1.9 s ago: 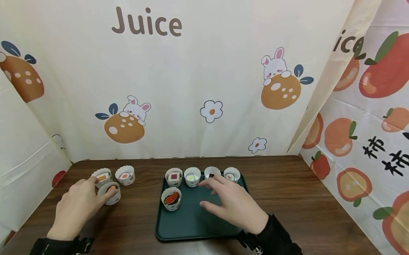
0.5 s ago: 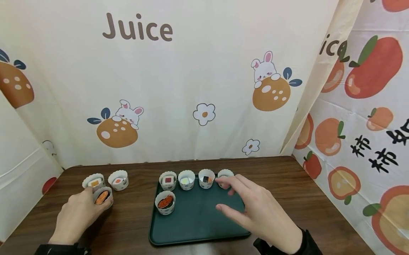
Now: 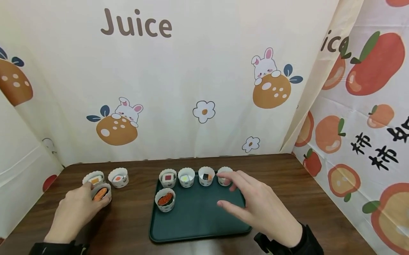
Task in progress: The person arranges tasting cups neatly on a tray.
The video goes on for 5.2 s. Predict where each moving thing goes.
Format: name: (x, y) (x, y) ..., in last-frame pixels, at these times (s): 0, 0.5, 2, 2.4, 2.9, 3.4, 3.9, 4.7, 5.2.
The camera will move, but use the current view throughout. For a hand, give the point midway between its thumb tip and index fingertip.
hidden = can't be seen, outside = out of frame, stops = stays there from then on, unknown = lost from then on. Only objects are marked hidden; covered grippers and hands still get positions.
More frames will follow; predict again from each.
paper cup with oval orange-topped sushi: (101, 194) (116, 185) (198, 201) (199, 201) (200, 201) (201, 201) (199, 200) (189, 198) (189, 198)
left hand: (97, 197) (117, 186) (199, 203) (196, 202) (196, 204) (194, 204) (190, 204) (144, 177) (129, 172)
right hand: (218, 192) (217, 191) (205, 202) (202, 203) (200, 203) (199, 203) (196, 202) (186, 199) (185, 199)

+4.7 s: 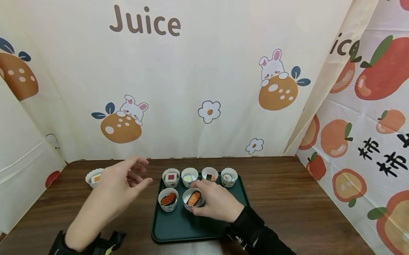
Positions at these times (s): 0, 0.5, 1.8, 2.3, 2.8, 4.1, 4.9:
left hand: (149, 176) (134, 171) (136, 172) (133, 172) (119, 175) (96, 174) (97, 178)
right hand: (190, 200) (189, 200) (190, 197) (196, 194) (207, 200) (216, 211) (218, 210)

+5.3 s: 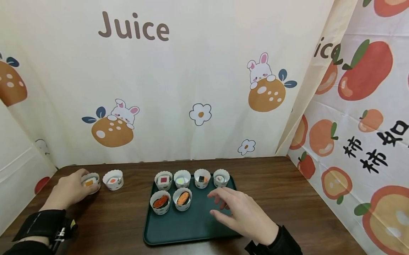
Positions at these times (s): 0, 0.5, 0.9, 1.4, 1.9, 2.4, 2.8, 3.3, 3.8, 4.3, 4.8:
paper cup with square yellow-centered sushi: (90, 183) (90, 175) (99, 173) (120, 180) (146, 188) (173, 200) (191, 205) (197, 207) (198, 206) (201, 206) (204, 207)
left hand: (88, 182) (89, 174) (99, 173) (123, 180) (150, 189) (179, 201) (196, 206) (201, 207) (198, 206) (199, 206) (201, 207)
right hand: (209, 208) (210, 207) (211, 207) (211, 206) (211, 205) (211, 204) (207, 207) (204, 209) (204, 208) (203, 209) (200, 210)

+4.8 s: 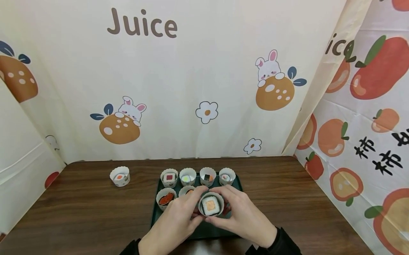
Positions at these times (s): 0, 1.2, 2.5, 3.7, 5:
paper cup with square yellow-centered sushi: (211, 205) (212, 197) stops
left hand: (208, 205) (172, 179) (119, 172) stops
right hand: (206, 208) (207, 198) (207, 198) (210, 195) (218, 190)

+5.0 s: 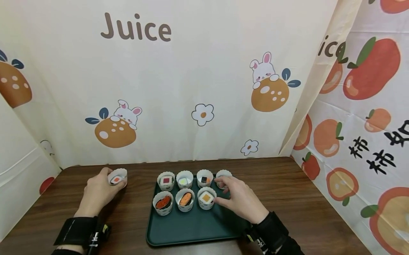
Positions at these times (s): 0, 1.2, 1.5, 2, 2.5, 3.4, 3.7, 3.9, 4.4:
paper cup with salmon-centered sushi roll: (118, 178) (157, 175) (170, 182) (193, 200) (195, 201) (208, 200) (213, 197) (220, 191) (227, 192)
left hand: (115, 178) (159, 177) (173, 185) (195, 201) (197, 201) (200, 202) (193, 196) (184, 189) (169, 180)
right hand: (215, 192) (217, 186) (215, 188) (204, 199) (203, 201) (202, 201) (208, 197) (215, 192) (222, 193)

